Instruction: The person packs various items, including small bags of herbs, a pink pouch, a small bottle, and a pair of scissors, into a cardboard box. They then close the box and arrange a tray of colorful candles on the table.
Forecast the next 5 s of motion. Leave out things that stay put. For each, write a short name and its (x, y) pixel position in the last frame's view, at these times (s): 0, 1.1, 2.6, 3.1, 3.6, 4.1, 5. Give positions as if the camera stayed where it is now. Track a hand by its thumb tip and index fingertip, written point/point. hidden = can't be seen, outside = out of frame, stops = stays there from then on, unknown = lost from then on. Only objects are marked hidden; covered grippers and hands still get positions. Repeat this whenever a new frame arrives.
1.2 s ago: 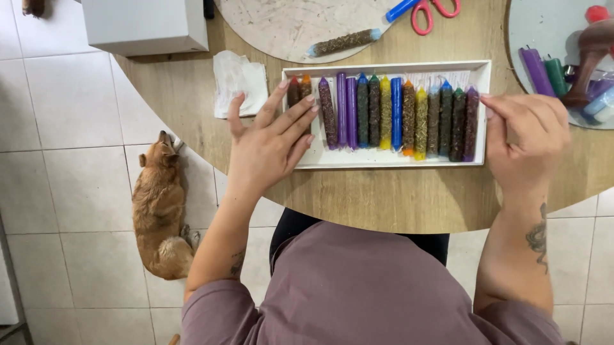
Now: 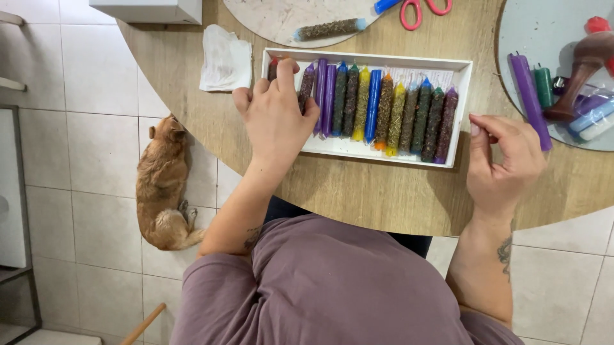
purple herb-coated candle: (305, 91) hidden (269, 5) stops
yellow herb-coated candle: (362, 103) (362, 103) (362, 103) (363, 88) (290, 97) (303, 96) (295, 82)
right hand: (479, 121)/(475, 118) (481, 116)/(477, 112) (480, 112)/(474, 109) (476, 114)/(471, 111) (477, 116)/(470, 112) (478, 115)/(473, 112) (352, 126)/(345, 124)

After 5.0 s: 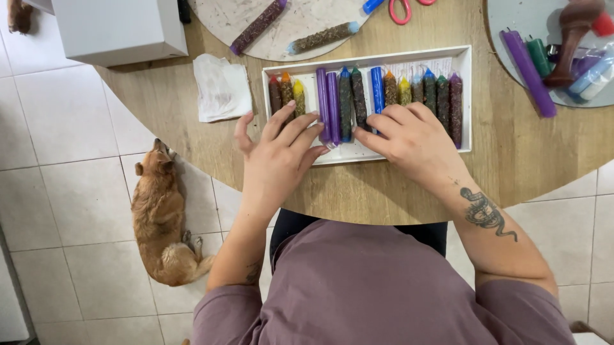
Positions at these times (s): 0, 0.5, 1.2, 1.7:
green herb-coated candle: (360, 102) (359, 112) (314, 101) (314, 101)
left hand: (326, 144)/(320, 125) (331, 145)/(327, 114) (306, 150)/(315, 122) (343, 176)/(337, 116)
right hand: (371, 132)/(363, 132) (362, 145)/(359, 127) (330, 186)/(322, 173) (369, 182)/(365, 167)

